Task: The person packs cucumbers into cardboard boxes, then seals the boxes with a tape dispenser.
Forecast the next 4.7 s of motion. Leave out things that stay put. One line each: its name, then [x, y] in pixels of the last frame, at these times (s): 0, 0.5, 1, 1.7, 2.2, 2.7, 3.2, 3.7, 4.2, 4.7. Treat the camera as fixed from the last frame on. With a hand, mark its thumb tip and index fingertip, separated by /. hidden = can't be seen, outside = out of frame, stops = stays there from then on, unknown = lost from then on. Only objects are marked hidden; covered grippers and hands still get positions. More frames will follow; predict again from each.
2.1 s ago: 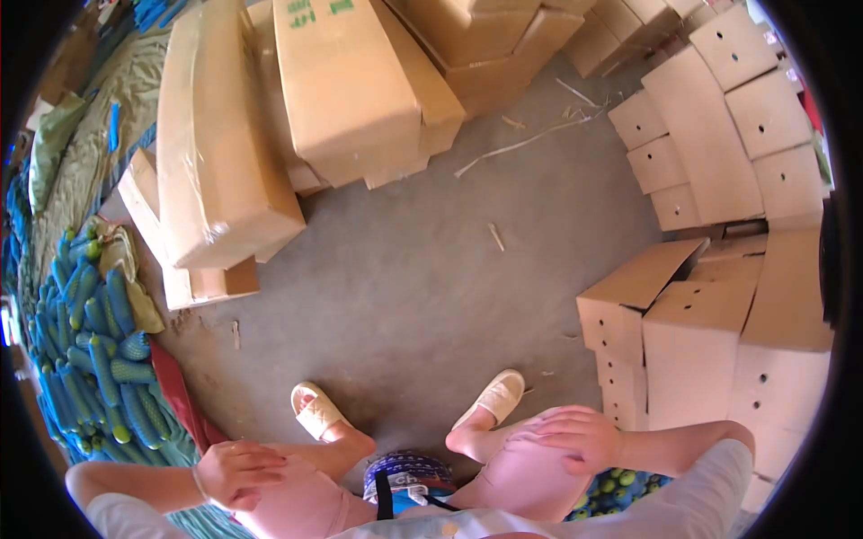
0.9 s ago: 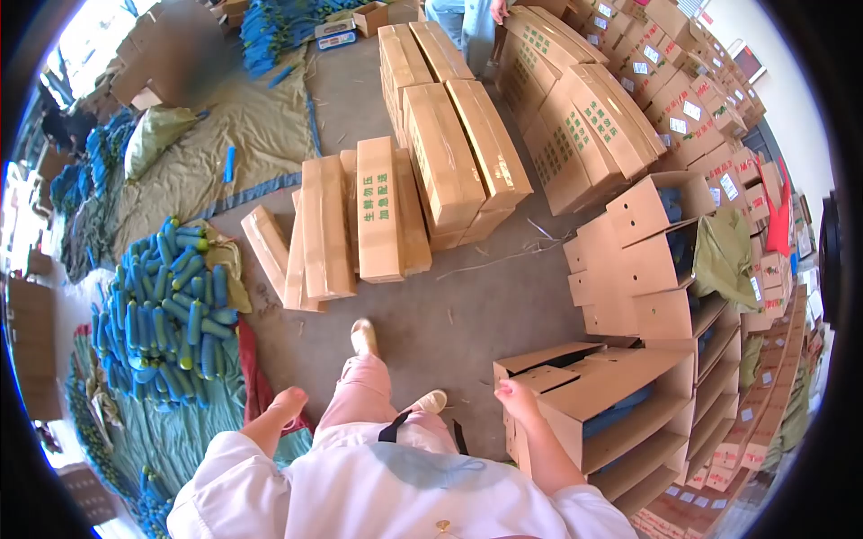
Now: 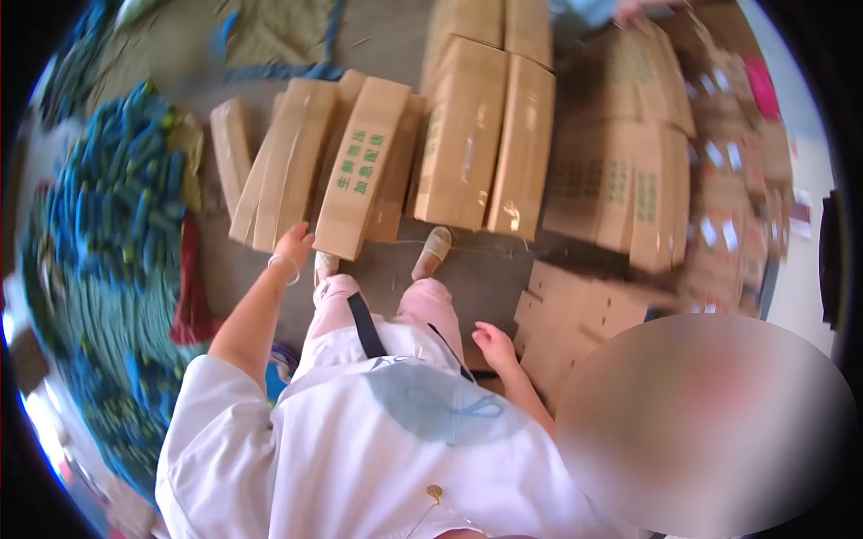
long taped cardboard box with green print: [361, 167] [369, 165] [395, 171] [453, 93] [506, 127] [492, 121] stops
long taped cardboard box with green print: [293, 162] [293, 162] [293, 162] [293, 162] [293, 162] [293, 162] [315, 166] [315, 169] [532, 50] [569, 103]
left hand: [312, 239]/[305, 229] [340, 187]/[324, 180] [353, 178]/[347, 174] [409, 190]/[373, 157] [528, 192]/[497, 159] [305, 181]/[292, 173] [295, 190]/[281, 184] [268, 190]/[273, 198] [518, 140]/[481, 117] [579, 125]/[556, 125]
right hand: [472, 341]/[475, 333] [377, 161]/[394, 171] [414, 163]/[410, 174] [460, 129]/[450, 133] [532, 120]/[522, 129] [521, 151]/[505, 139] [338, 153]/[334, 164] [330, 163]/[331, 165] [622, 85]/[608, 75] [608, 94]/[602, 92]

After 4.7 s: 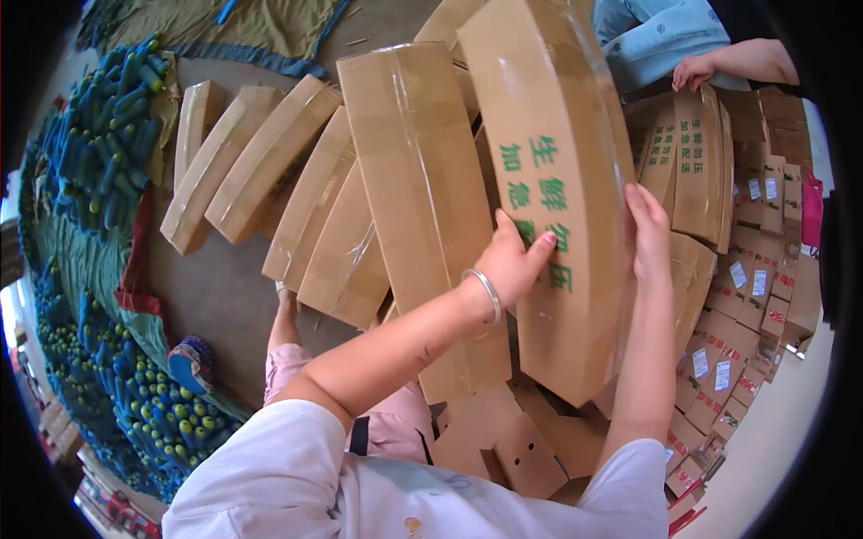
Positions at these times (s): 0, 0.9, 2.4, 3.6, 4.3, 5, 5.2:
long taped cardboard box with green print: [425, 209] [381, 226] [349, 252] [364, 202] [364, 202] [419, 202] [420, 202]
long taped cardboard box with green print: [560, 189] [478, 172] [459, 230] [411, 139] [411, 139] [513, 213] [514, 229]
left hand: [555, 237]/[524, 219] [328, 271]/[343, 253] [304, 248]/[341, 248] [229, 181]/[224, 171] [290, 228]/[307, 209] [344, 166]/[365, 164] [385, 123]/[394, 134]
right hand: [632, 190]/[623, 182] [521, 148]/[506, 153] [508, 197]/[500, 200] [224, 196]/[239, 192] [571, 215]/[588, 220] [572, 239]/[543, 226] [580, 250]/[555, 239]

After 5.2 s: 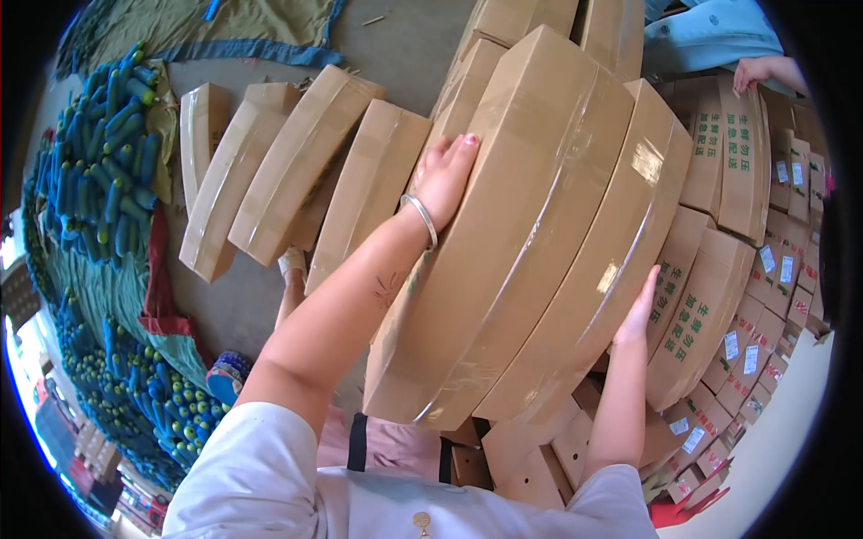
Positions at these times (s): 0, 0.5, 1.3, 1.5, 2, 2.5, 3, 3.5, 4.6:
long taped cardboard box with green print: [502, 229] [497, 230] [478, 232] stops
long taped cardboard box with green print: [607, 263] [604, 260] [590, 287] [595, 273] stops
long taped cardboard box with green print: [303, 162] [303, 162] [303, 162] [303, 162] [315, 169] [313, 171] [327, 177] [326, 193] [252, 183]
long taped cardboard box with green print: [364, 189] [364, 189] [364, 189] [364, 189] [359, 203] [374, 204] [371, 205] [358, 211] [291, 212]
left hand: [466, 142]/[465, 146] [420, 192]/[430, 178] [391, 193]/[397, 182] [308, 220]/[303, 214] [255, 207]/[246, 193] [255, 205]/[247, 194] [275, 211]/[266, 199] [268, 222]/[268, 225] [184, 178]/[204, 181]
right hand: [658, 273]/[632, 258] [647, 277]/[624, 261] [656, 304]/[648, 283] [481, 453]/[497, 395] [355, 242]/[376, 250] [370, 237]/[396, 248] [368, 234]/[394, 246] [390, 247]/[383, 254] [328, 273]/[317, 259]

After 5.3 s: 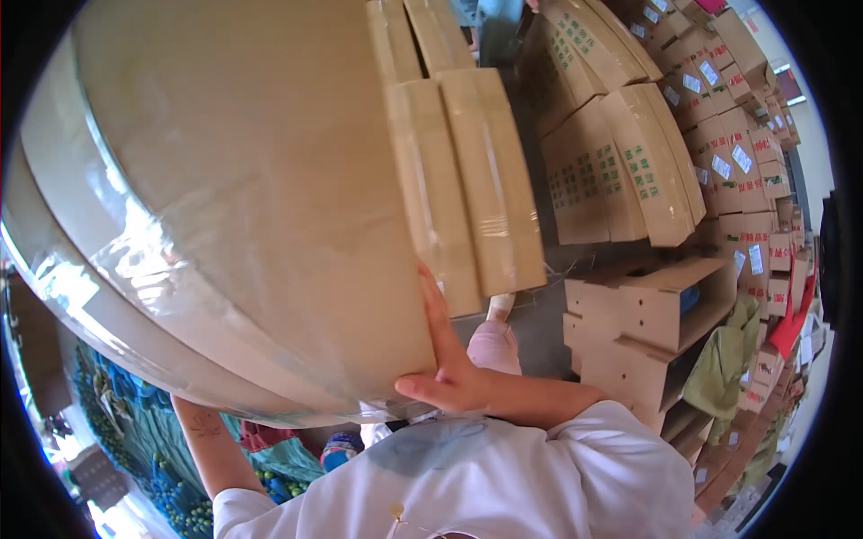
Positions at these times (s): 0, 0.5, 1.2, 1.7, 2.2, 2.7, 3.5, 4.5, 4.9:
long taped cardboard box with green print: [67, 290] [170, 289] [323, 146] [383, 58] [376, 61] [374, 59] [390, 62] [394, 42] [387, 45]
long taped cardboard box with green print: [229, 202] [470, 159] [457, 50] outside [436, 9] [434, 15] [439, 20] [443, 26] [443, 26]
left hand: [181, 319]/[203, 306] [294, 344]/[314, 318] [314, 178]/[328, 173] [324, 8]/[332, 15] [340, 19]/[347, 26] [338, 28]/[345, 35] [347, 24]/[355, 34] [430, 141]/[395, 146] [440, 138]/[404, 141]
right hand: [399, 379]/[415, 275] [627, 284]/[599, 192] [526, 50]/[496, 50] outside outside/[445, 0] [455, 20]/[445, 29] [468, 30]/[459, 34] [364, 72]/[362, 63] [355, 75]/[351, 67]

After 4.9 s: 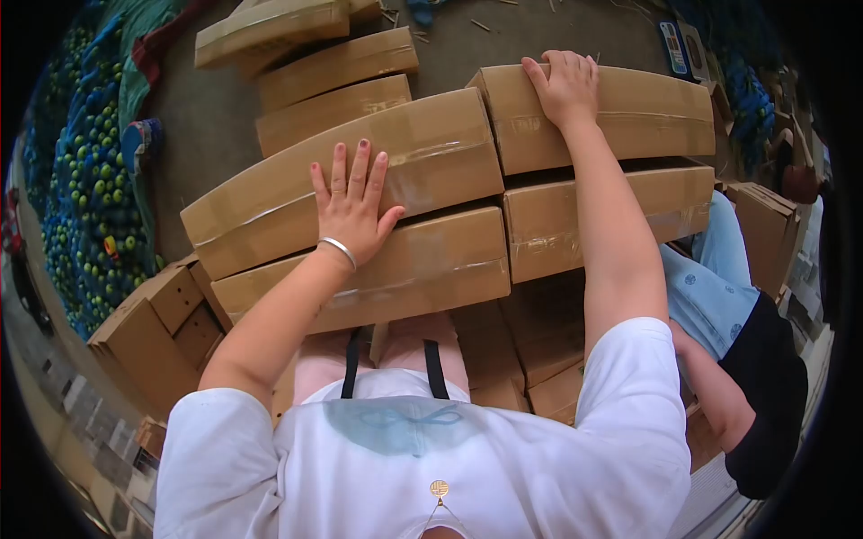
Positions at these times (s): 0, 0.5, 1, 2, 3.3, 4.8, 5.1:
long taped cardboard box with green print: [600, 115] [617, 120] stops
long taped cardboard box with green print: [270, 30] [270, 30] [270, 30] [270, 30] [270, 30] [261, 26] [240, 4]
long taped cardboard box with green print: [338, 15] [338, 15] [338, 15] [338, 15] [338, 15] outside outside
left hand: [399, 207]/[382, 154] [509, 78]/[493, 42] [520, 94]/[500, 72] [176, 288]/[177, 276] [150, 68]/[158, 59] [247, 25]/[254, 37] [193, 31]/[203, 42]
right hand: [526, 62]/[549, 57] [561, 302]/[551, 287] [472, 274]/[452, 261] [296, 301]/[319, 281] [204, 87]/[221, 83] [287, 34]/[287, 31] [230, 46]/[245, 46]

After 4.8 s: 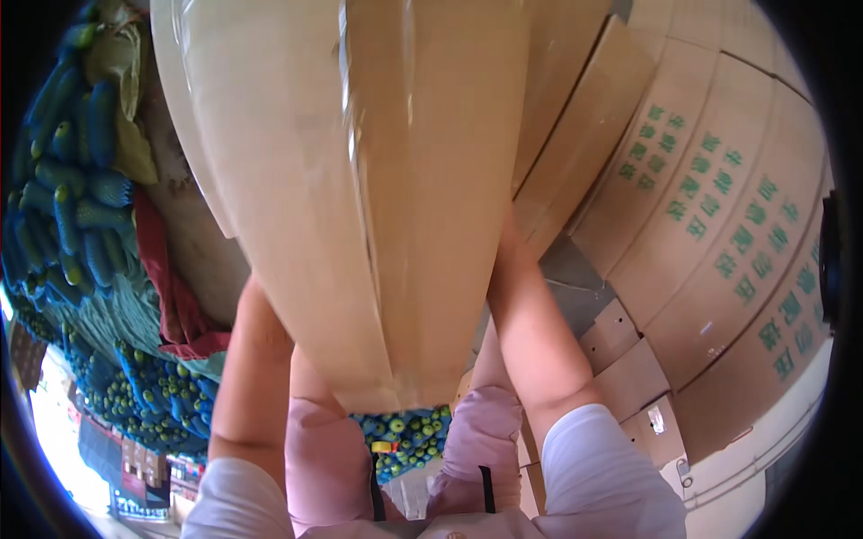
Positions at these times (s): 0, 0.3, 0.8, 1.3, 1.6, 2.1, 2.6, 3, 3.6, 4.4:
long taped cardboard box with green print: [364, 175] [673, 459] hidden hidden hidden hidden hidden hidden hidden hidden
long taped cardboard box with green print: [189, 135] [222, 122] [596, 106] hidden hidden hidden hidden [803, 374] hidden hidden
left hand: [278, 198]/[319, 191] [309, 439]/[374, 412] unknown
right hand: [499, 124]/[424, 113] [711, 430]/[653, 344] unknown

